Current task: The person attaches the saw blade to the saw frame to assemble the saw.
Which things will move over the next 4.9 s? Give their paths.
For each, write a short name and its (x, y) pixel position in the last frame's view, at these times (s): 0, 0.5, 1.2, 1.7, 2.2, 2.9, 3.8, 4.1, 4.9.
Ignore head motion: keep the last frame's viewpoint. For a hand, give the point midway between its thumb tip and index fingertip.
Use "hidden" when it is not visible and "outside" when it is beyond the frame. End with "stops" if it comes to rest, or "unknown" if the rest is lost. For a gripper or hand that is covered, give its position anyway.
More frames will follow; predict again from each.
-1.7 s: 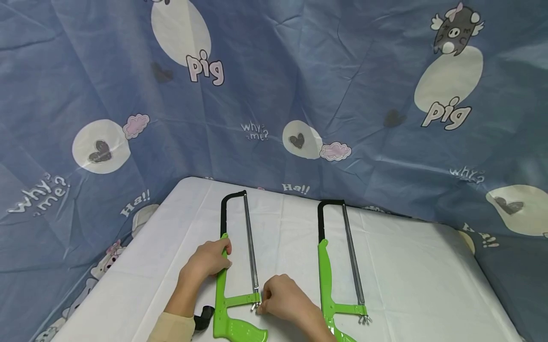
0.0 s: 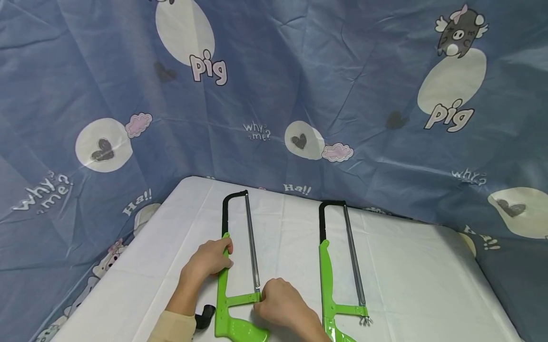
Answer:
right hand: (256, 311) (260, 311) (260, 309) (256, 306) (254, 305) (256, 310) (261, 307) (253, 306) (248, 303)

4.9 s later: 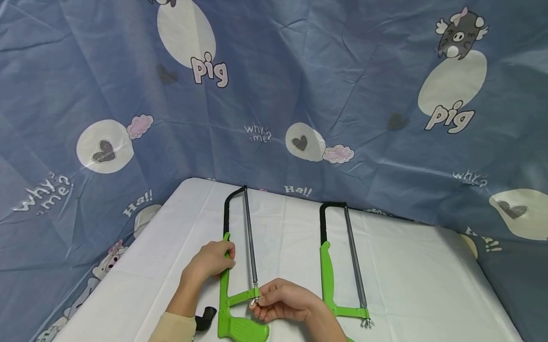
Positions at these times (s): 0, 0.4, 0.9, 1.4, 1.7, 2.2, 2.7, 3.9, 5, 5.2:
right hand: (249, 305) (252, 307) (254, 306) (253, 304) (254, 301) (256, 303) (257, 305) (262, 306) (249, 302) (249, 301)

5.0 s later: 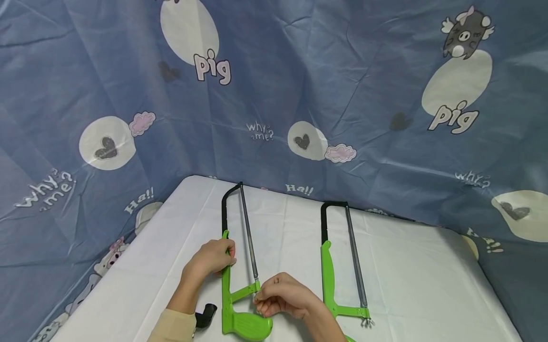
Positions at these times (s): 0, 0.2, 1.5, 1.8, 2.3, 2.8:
right hand: (251, 300) (251, 299) (265, 304) stops

